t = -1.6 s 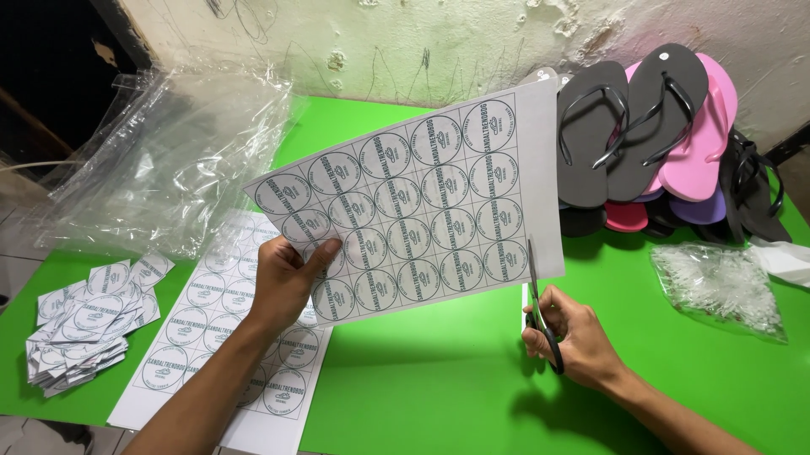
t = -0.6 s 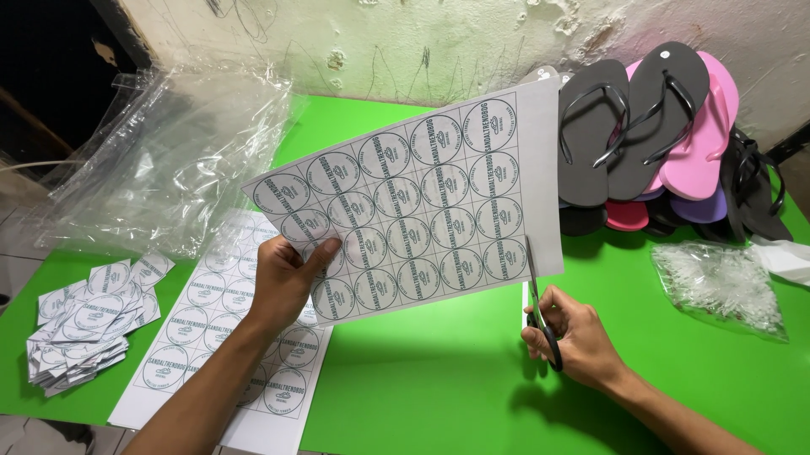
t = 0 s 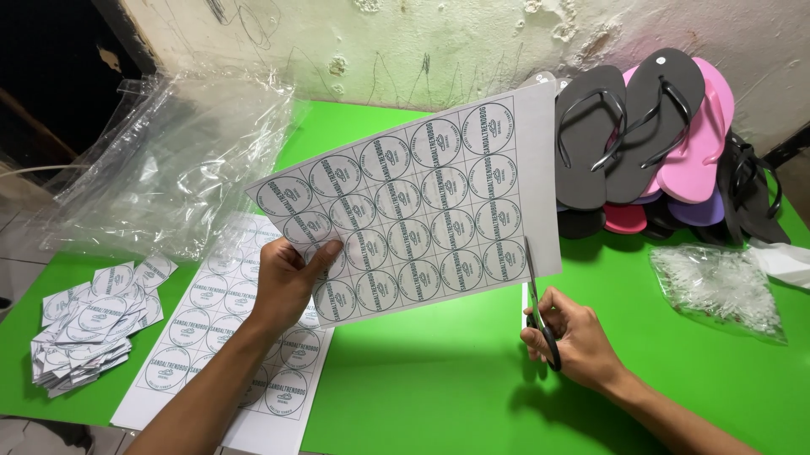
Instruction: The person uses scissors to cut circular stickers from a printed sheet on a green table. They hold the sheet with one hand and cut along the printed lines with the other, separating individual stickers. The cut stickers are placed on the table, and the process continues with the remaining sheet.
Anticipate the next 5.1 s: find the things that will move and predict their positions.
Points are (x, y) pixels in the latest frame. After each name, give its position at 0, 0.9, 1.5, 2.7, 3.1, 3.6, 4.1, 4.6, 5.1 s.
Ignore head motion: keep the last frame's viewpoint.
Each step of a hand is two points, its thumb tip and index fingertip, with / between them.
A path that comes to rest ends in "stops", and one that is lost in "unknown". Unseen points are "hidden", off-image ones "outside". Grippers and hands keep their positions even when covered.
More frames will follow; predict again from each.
printed sheet of round stickers: (415, 211) (414, 211) (414, 212) (423, 222) stops
left hand: (340, 246)/(314, 274) (340, 245)/(314, 274) (337, 244)/(321, 270) (347, 253)/(320, 279) (350, 255)/(315, 281) (350, 256)/(331, 284) (351, 256)/(316, 285) (350, 254)/(314, 284) (350, 254)/(331, 281)

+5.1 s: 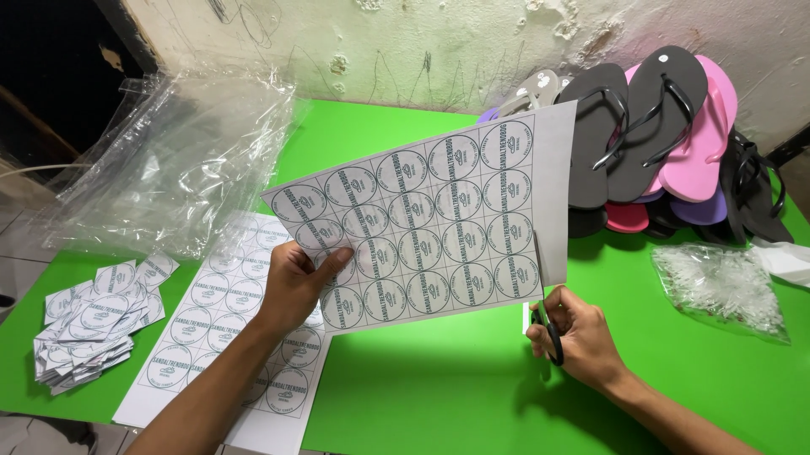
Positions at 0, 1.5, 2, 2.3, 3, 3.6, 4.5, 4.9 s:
printed sheet of round stickers: (429, 224) (439, 240) (438, 240) (438, 240) (438, 239) (437, 239) (437, 233) (437, 248)
left hand: (350, 254)/(331, 280) (359, 267)/(332, 293) (358, 265)/(345, 289) (358, 265)/(325, 293) (359, 266)/(332, 293) (359, 266)/(329, 295) (356, 264)/(321, 292) (358, 262)/(326, 287)
right hand: (524, 330)/(548, 325) (525, 322)/(536, 311) (525, 322)/(538, 313) (525, 322)/(538, 313) (526, 320)/(538, 314) (526, 320)/(537, 313) (523, 321)/(550, 322) (535, 336)/(546, 318)

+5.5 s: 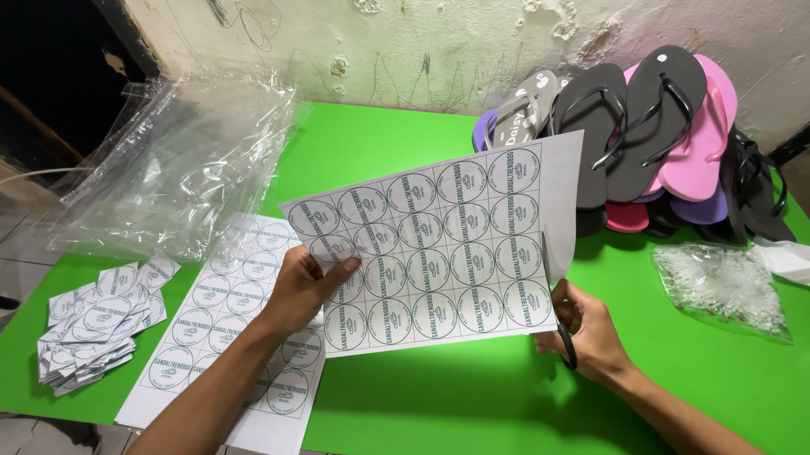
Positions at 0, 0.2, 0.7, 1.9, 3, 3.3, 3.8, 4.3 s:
printed sheet of round stickers: (438, 249) (438, 249) (444, 258) (450, 269) stops
left hand: (358, 262)/(317, 289) (358, 262)/(316, 287) (364, 270)/(336, 294) (360, 278)/(362, 283) (371, 279)/(341, 297) (373, 279)/(356, 295) (374, 274)/(340, 296) (374, 275)/(339, 300)
right hand: (530, 330)/(548, 319) (531, 336)/(553, 321) (533, 331)/(555, 319) (536, 325)/(539, 299) (534, 328)/(553, 313) stops

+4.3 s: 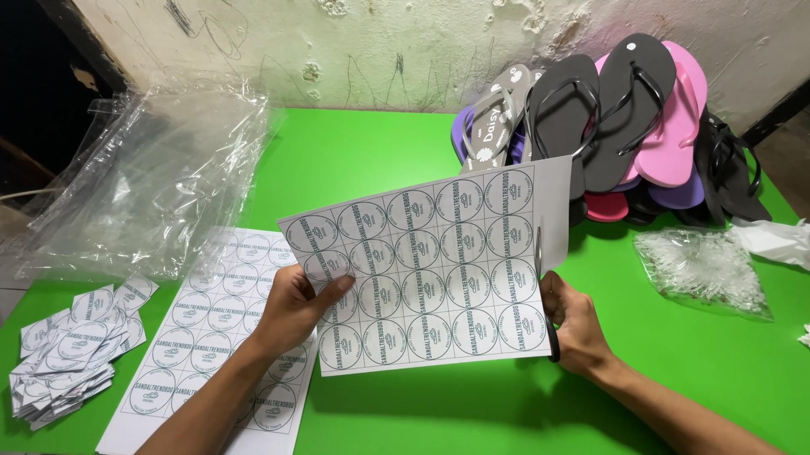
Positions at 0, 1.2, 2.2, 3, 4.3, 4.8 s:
left hand: (351, 284)/(316, 312) (341, 286)/(347, 285) stops

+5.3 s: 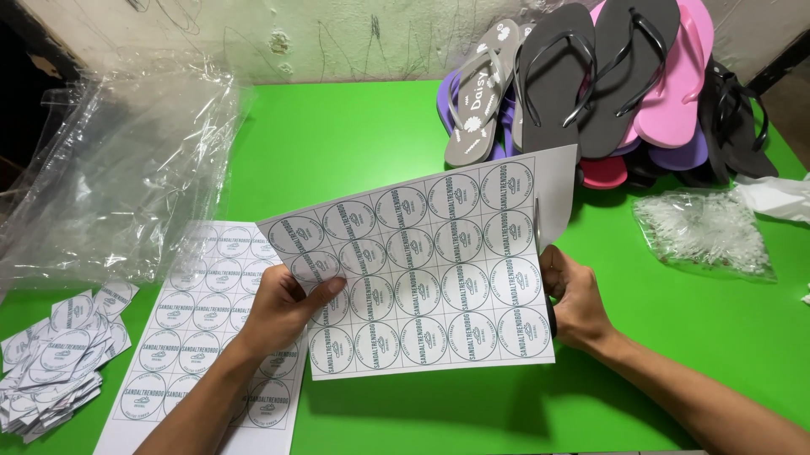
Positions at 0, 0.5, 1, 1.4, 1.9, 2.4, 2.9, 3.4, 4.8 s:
left hand: (323, 291)/(331, 284) (333, 289)/(342, 280) (331, 287)/(340, 279) (333, 288)/(343, 281) (334, 286)/(342, 281) (335, 285)/(344, 274) stops

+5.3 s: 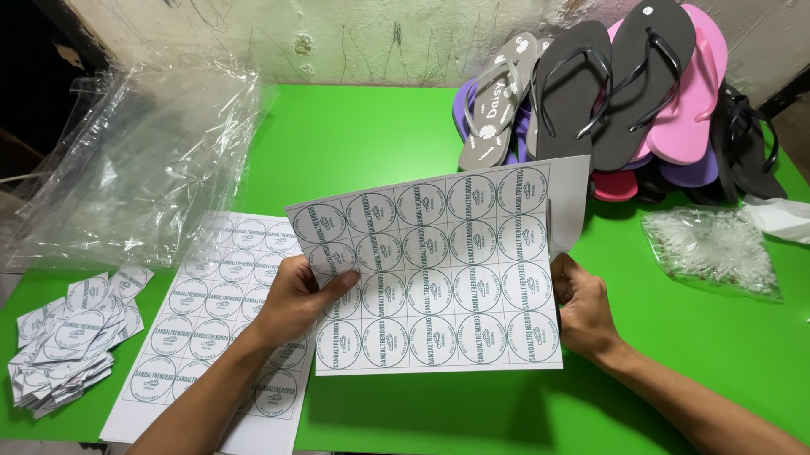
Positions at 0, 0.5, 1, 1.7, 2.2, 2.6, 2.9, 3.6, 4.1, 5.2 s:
printed sheet of round stickers: (438, 267) (439, 266) (439, 261) (437, 285) (441, 289) (441, 289) (441, 290) (441, 288) (441, 288) (444, 297)

